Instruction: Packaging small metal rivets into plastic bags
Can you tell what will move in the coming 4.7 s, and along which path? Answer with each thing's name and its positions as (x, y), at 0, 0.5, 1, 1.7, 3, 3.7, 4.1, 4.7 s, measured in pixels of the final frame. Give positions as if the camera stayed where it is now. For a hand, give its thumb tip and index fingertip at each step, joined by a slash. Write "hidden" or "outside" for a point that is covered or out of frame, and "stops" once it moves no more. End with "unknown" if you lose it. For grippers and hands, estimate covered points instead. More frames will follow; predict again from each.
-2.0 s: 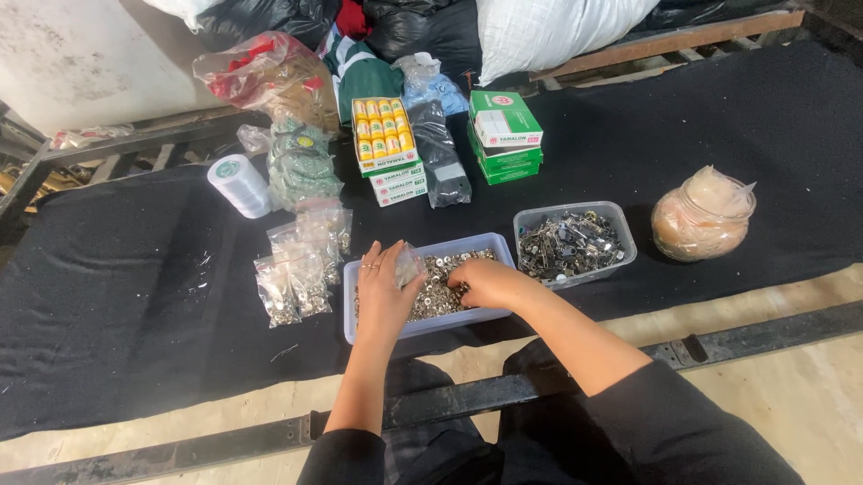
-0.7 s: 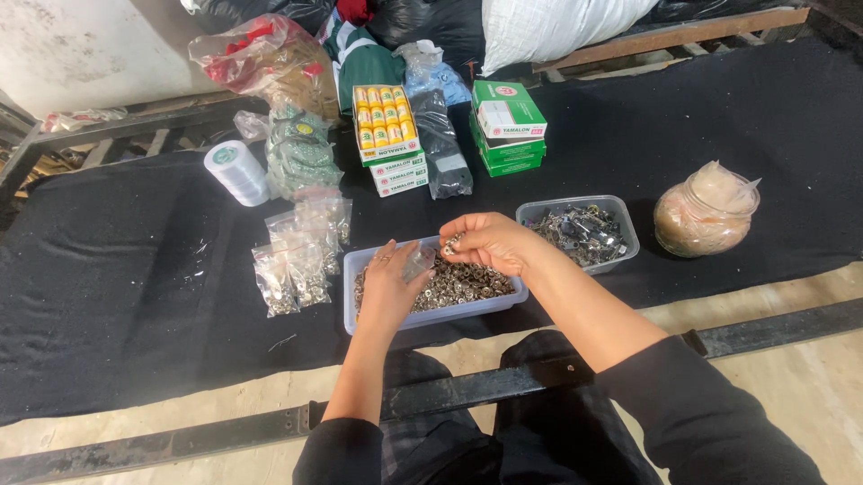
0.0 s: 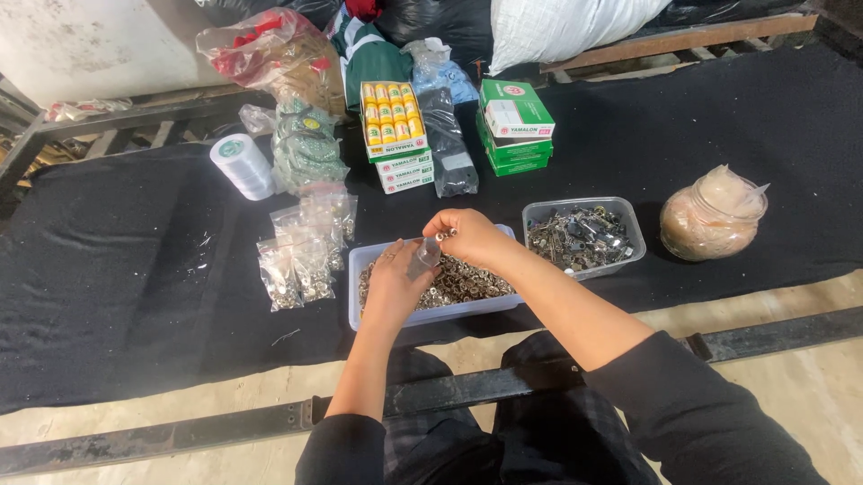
small clear zip bag: (425, 256) (424, 259) (403, 251) (398, 248) (400, 251) (403, 252) (417, 258) (423, 257)
handful of metal rivets: hidden hidden hidden hidden (468, 277) (476, 251) (462, 239) (450, 227)
left hand: (437, 274)/(421, 245) (437, 273)/(419, 245) (420, 262)/(397, 235) (418, 257)/(392, 231) (419, 260)/(394, 235) (422, 262)/(397, 235) (435, 270)/(414, 239) (438, 274)/(419, 244)
right hand: (444, 246)/(426, 233) (448, 252)/(418, 240) (451, 299)/(435, 279) (463, 268)/(455, 264) (473, 279)/(461, 279) (472, 237)/(464, 232) (460, 225)/(452, 209) (447, 215)/(449, 201)

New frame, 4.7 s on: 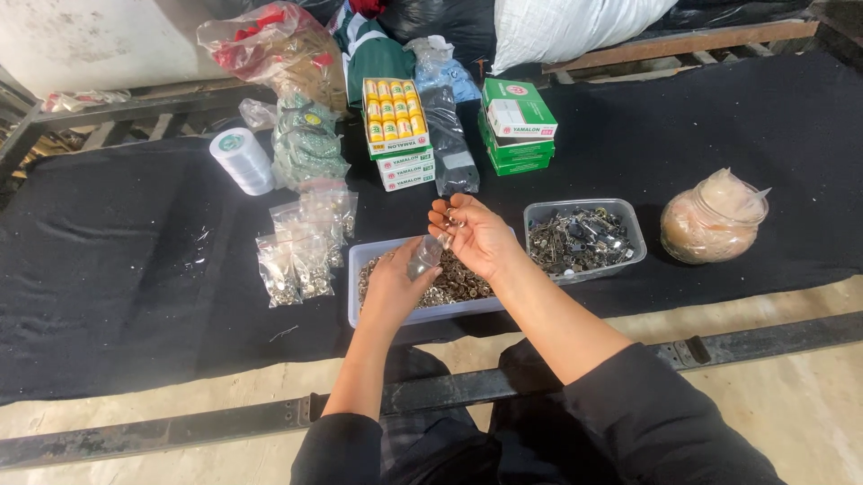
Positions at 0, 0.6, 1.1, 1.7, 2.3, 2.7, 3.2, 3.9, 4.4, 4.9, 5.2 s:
small clear zip bag: (425, 255) (423, 256) (414, 251) (392, 245) (404, 249) (403, 249) (418, 255) stops
handful of metal rivets: hidden hidden hidden (469, 279) (471, 252) (478, 245) (457, 235) (438, 231) (439, 231) (436, 230) (431, 235)
left hand: (439, 272)/(420, 241) (440, 270)/(418, 240) (431, 263)/(412, 236) (407, 252)/(389, 232) (419, 258)/(401, 234) (422, 260)/(404, 235) (436, 268)/(418, 239) stops
right hand: (450, 213)/(452, 199) (442, 218)/(443, 205) (437, 224)/(426, 226) (473, 290)/(464, 281) (476, 247)/(471, 234) (480, 239)/(474, 228) (458, 237)/(449, 221) (442, 234)/(428, 219) (441, 239)/(424, 224) (438, 238)/(419, 227) (437, 240)/(416, 229)

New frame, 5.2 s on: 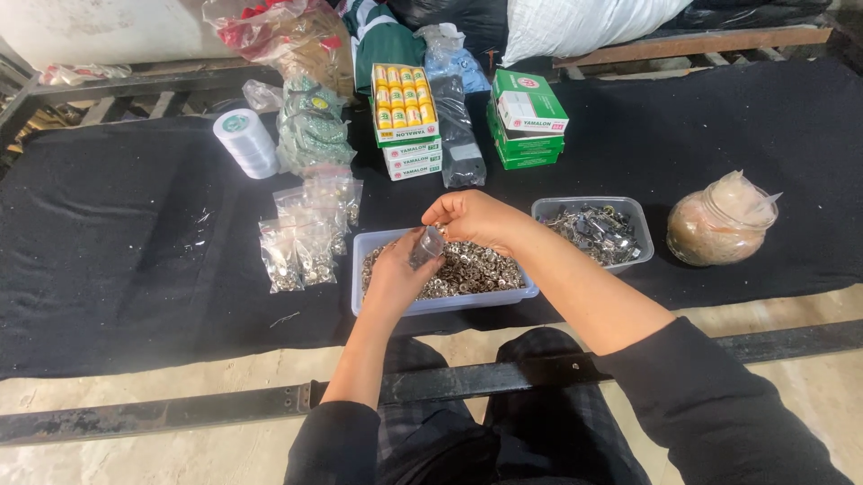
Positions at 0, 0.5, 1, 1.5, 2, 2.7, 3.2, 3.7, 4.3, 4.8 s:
small clear zip bag: (427, 247) (427, 246) (427, 247) (385, 236) (432, 257) (462, 253) (454, 259) (452, 267) (284, 290) (293, 270)
left hand: (444, 263)/(424, 233) (442, 263)/(422, 233) (443, 262)/(423, 233) (378, 226)/(382, 211) (409, 231)/(435, 218) (474, 269)/(473, 247) (457, 254)/(462, 243) (456, 263)/(460, 254) (282, 271)/(283, 267) (246, 271)/(213, 257)
right hand: (445, 232)/(424, 221) (442, 232)/(419, 220) (428, 192)/(411, 205) (474, 217)/(453, 226) (459, 248)/(451, 235) (466, 237)/(467, 239) (467, 251)/(469, 250) (474, 258)/(469, 251) (502, 267)/(493, 259) (511, 302)/(501, 292)

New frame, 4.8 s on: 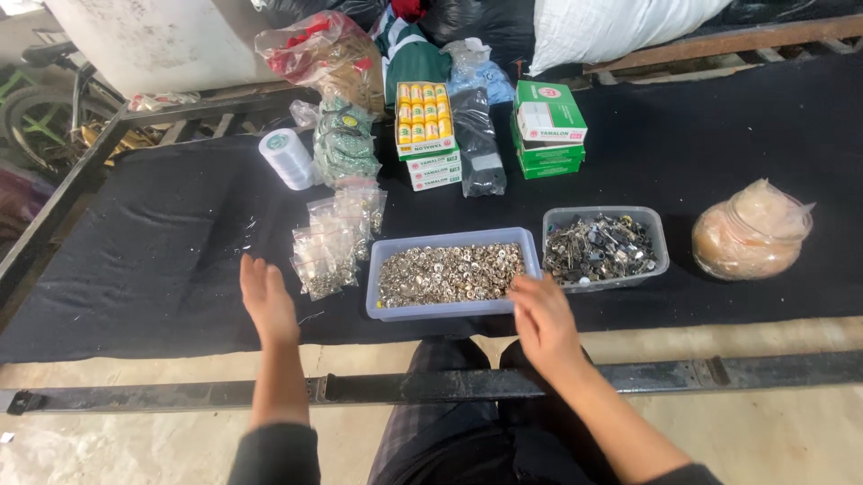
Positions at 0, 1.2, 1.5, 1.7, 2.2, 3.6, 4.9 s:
small clear zip bag: hidden hidden (769, 203) (765, 200) (813, 158) (491, 305) (500, 318)
left hand: (277, 271)/(252, 258) (393, 331)/(355, 296) (393, 330)/(353, 296) (392, 331)/(351, 296) (390, 330)/(351, 297) (465, 312)/(482, 325) (484, 318)/(504, 302)
right hand: (514, 308)/(503, 298) (835, 189)/(828, 179) (785, 195)/(784, 188) (756, 197)/(764, 193) (838, 165)/(840, 160) (534, 295)/(526, 286) (517, 309)/(501, 308)

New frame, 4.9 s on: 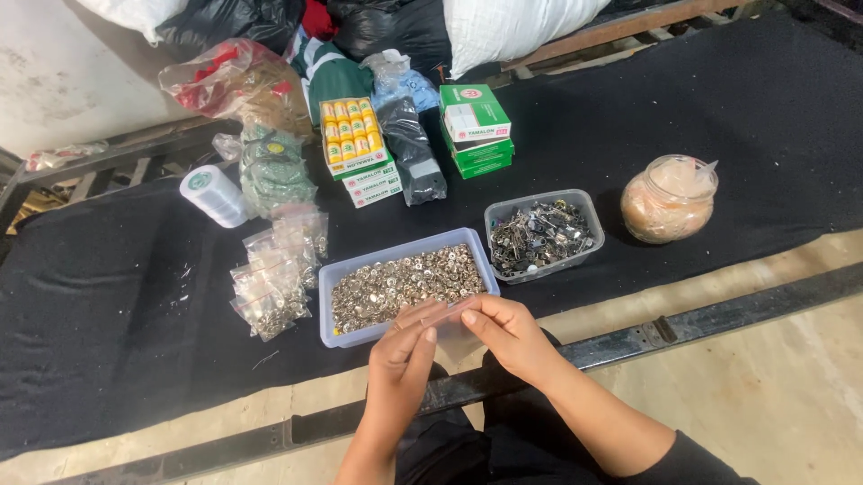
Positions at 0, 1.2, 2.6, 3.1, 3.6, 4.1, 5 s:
small clear zip bag: (449, 327) (439, 379) (437, 433) (436, 425) (344, 294) (360, 270) (364, 271)
left hand: (432, 331)/(450, 311) (444, 365)/(436, 366) (443, 415)/(470, 413) (458, 436)/(459, 421) (347, 286)/(351, 269) (382, 276)/(355, 251) (388, 280)/(359, 253)
right hand: (464, 315)/(450, 316) (452, 368)/(445, 360) (463, 427)/(460, 429) (445, 450)/(477, 433) (427, 289)/(419, 278) (443, 300)/(434, 293) (431, 271)/(416, 261)

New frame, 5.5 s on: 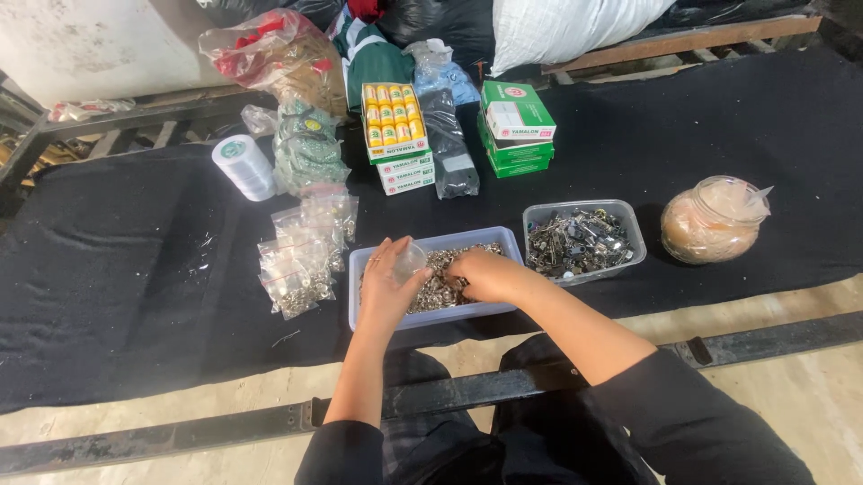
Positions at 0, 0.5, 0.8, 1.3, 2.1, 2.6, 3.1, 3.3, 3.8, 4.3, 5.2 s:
handful of metal rivets: (457, 283) (467, 260) (464, 258) (452, 245) (432, 246) hidden hidden hidden hidden hidden hidden
handful of metal rivets: hidden hidden hidden hidden hidden hidden hidden (460, 285) (481, 252) (460, 239) (430, 245)
left hand: (432, 275)/(407, 241) (436, 280)/(417, 249) (438, 281)/(419, 252) (438, 283)/(420, 251) (441, 281)/(419, 254) (439, 279)/(418, 252) (425, 268)/(402, 243) (426, 270)/(402, 245) (427, 271)/(406, 245) (435, 280)/(416, 251) (434, 280)/(414, 254)
right hand: (465, 289)/(451, 280) (469, 253)/(457, 240) (468, 264)/(454, 246) (452, 250)/(441, 236) (437, 250)/(417, 245) (418, 211)/(404, 217) (454, 302)/(437, 271) (469, 295)/(454, 283) (476, 251)/(466, 243) (461, 242)/(448, 228) (433, 250)/(419, 241)

